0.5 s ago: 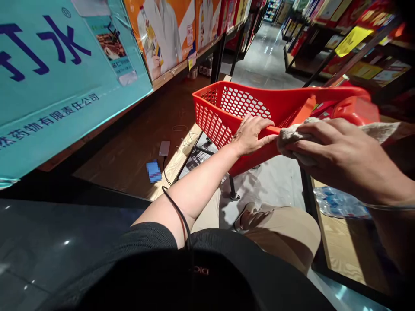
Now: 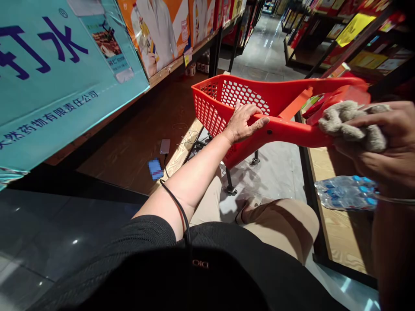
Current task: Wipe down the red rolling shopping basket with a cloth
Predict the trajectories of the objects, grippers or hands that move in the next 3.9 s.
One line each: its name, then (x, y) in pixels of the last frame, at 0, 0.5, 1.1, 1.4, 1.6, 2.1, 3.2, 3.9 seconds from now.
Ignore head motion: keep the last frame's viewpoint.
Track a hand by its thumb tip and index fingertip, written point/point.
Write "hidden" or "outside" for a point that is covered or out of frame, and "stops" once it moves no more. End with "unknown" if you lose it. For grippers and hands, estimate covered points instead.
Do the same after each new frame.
red rolling shopping basket: (269, 114) (270, 115) (266, 109) (269, 109) (270, 108) (278, 104) (278, 102) (273, 110)
grey cleaning cloth: (350, 124) (299, 119) (360, 101) (299, 96) (351, 96) (274, 111) (388, 115) (384, 108)
left hand: (272, 117)/(264, 116) (266, 106)/(273, 97) (265, 116)/(248, 113) (256, 114)/(245, 111) (255, 114)/(245, 110) (256, 112)/(250, 111) (256, 110)/(243, 112) (234, 96)/(241, 95)
right hand: (333, 144)/(341, 122) (283, 141)/(288, 124) (348, 112)/(353, 106) (303, 111)/(293, 109) (351, 107)/(348, 95) (272, 133)/(270, 118) (381, 124)/(394, 113) (377, 116)/(379, 104)

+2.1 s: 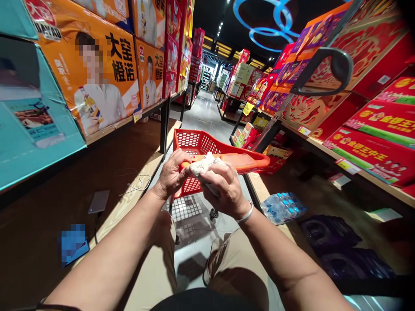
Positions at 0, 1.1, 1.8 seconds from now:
grey cleaning cloth: (206, 168) (268, 161) (264, 159)
left hand: (194, 171)/(193, 166) (196, 167)/(188, 166) (178, 157)/(184, 155)
right hand: (209, 183)/(202, 175) (268, 166)/(270, 160) (263, 163)/(262, 157)

